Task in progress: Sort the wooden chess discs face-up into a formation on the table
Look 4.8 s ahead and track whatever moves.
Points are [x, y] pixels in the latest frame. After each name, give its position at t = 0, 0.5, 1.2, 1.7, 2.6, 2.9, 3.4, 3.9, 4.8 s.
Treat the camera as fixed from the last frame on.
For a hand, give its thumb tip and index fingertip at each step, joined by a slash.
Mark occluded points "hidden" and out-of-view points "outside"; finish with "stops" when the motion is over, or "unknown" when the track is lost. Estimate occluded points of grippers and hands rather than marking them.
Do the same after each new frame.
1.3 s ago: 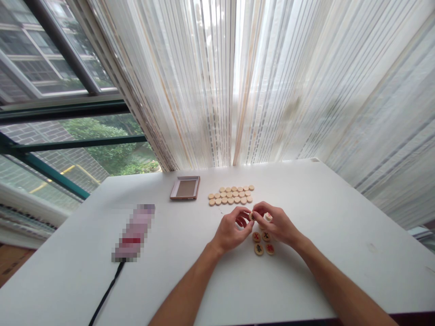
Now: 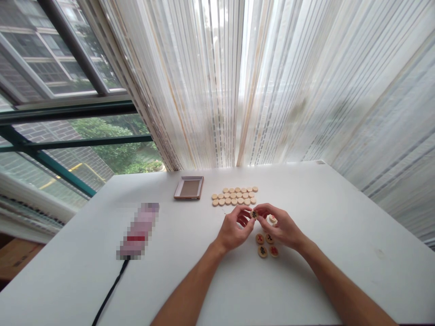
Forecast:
wooden chess disc with black character: [254, 214] [255, 219] [252, 217] [254, 213] [252, 216] [252, 212] [248, 213] [248, 254] [258, 268]
left hand: [256, 220]/[253, 211] [259, 225]/[257, 215] [254, 216]/[250, 215] [256, 220]/[252, 211] [252, 214]/[254, 213] [253, 217]/[253, 208] [248, 211]/[247, 213] [249, 252]/[251, 250] [261, 278]/[260, 265]
right hand: [259, 218]/[255, 213] [258, 216]/[258, 217] [256, 222]/[253, 219] [258, 218]/[255, 213] [255, 219]/[251, 215] [256, 217]/[252, 212] [252, 215]/[246, 212] [250, 260]/[248, 251] [263, 268]/[260, 266]

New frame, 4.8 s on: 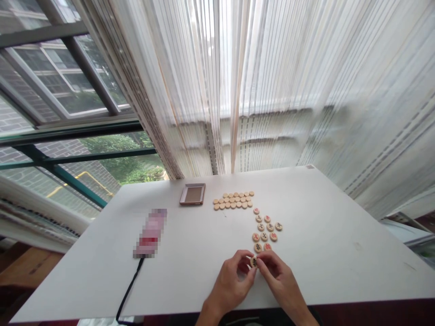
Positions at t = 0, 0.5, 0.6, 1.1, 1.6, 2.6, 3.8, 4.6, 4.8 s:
wooden chess disc with black character: [254, 262] [252, 261] [253, 260] [249, 250] stops
wooden chess disc with red character: [251, 193] [251, 193] [251, 193] [251, 193] [251, 193] [251, 193] [255, 190] [268, 195] [270, 195]
left hand: [256, 269]/[255, 258] [252, 270]/[257, 259] [253, 269]/[257, 259] [248, 255]/[254, 247] [249, 254]/[254, 249] [247, 254]/[251, 248] [232, 221]/[230, 210] [248, 212]/[241, 193] [247, 211]/[241, 193]
right hand: [258, 261]/[256, 260] [257, 261]/[256, 260] [259, 261]/[257, 260] [282, 253]/[282, 251] [281, 255]/[278, 253] [281, 256]/[279, 253] [256, 192]/[254, 191] [268, 196]/[265, 194] [271, 197]/[268, 195]

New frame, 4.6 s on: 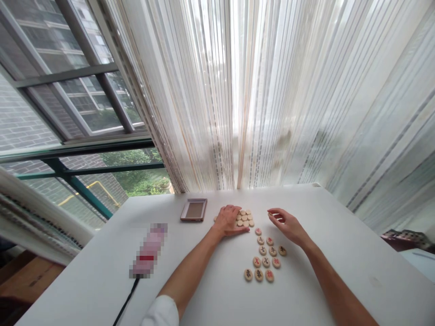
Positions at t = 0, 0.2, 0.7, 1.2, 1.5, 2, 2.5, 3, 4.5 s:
wooden chess disc with red character: [271, 214] [273, 214] [278, 215] [279, 217] [279, 216] [279, 216] [279, 216] [276, 216] [249, 274]
plain wooden chess disc: hidden hidden [217, 224] [217, 222] [217, 216] [221, 213] stops
left hand: [250, 232]/[243, 210] [250, 230]/[243, 210] [223, 230]/[221, 211] [218, 226]/[219, 217] [217, 218]/[220, 213] [218, 216]/[224, 213] [216, 220]/[222, 212] [225, 229]/[229, 219] [251, 279]/[251, 276]
right hand: [271, 215]/[268, 212] [274, 216]/[271, 213] [278, 216]/[277, 213] [279, 218]/[279, 214] [280, 218]/[279, 214] [279, 218]/[278, 214] [279, 217]/[278, 214] [276, 218]/[275, 214] [255, 289]/[252, 275]

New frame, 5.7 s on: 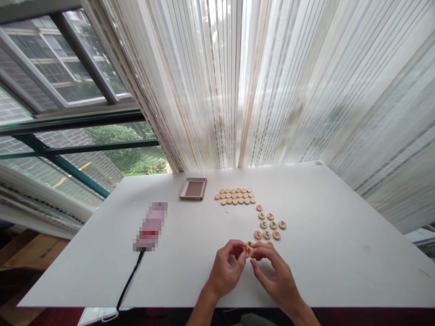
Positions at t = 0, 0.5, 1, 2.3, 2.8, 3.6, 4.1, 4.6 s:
wooden chess disc with red character: [248, 251] [251, 252] [252, 255] [249, 258] [251, 253] [252, 260] [252, 258] [252, 255]
left hand: [247, 253]/[248, 247] [250, 259]/[252, 250] [252, 263]/[255, 253] [250, 255]/[249, 255] [251, 259]/[251, 249] [252, 269]/[256, 256] [252, 265]/[254, 253] [251, 261]/[252, 250]

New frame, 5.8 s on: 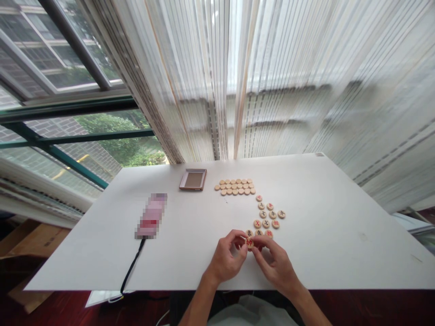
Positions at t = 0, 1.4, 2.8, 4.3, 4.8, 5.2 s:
wooden chess disc with red character: [249, 243] [251, 246] [244, 219] [247, 224] stops
left hand: [248, 246]/[248, 238] [251, 256]/[253, 243] [248, 220]/[246, 219] [248, 224]/[251, 221] stops
right hand: [255, 248]/[250, 241] [257, 245]/[254, 245] [289, 235]/[286, 229] [283, 237]/[276, 227] [279, 236]/[273, 224] [276, 241]/[269, 233]

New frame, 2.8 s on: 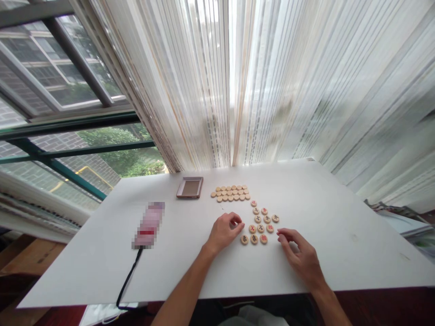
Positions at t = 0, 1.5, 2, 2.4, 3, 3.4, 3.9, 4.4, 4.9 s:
left hand: [243, 225]/[242, 224] [243, 229]/[246, 226] [242, 229]/[246, 226] [244, 231]/[246, 227] [243, 230]/[246, 227] [245, 235]/[245, 226] [246, 235]/[246, 227] [243, 228]/[245, 227] [243, 228]/[245, 227]
right hand: [282, 238]/[280, 232] [277, 240]/[271, 230] [273, 240]/[267, 228] [272, 245]/[264, 237] [265, 243]/[259, 230] [262, 245]/[255, 235] [261, 242]/[253, 229] [263, 242]/[256, 229] [264, 239]/[259, 230]

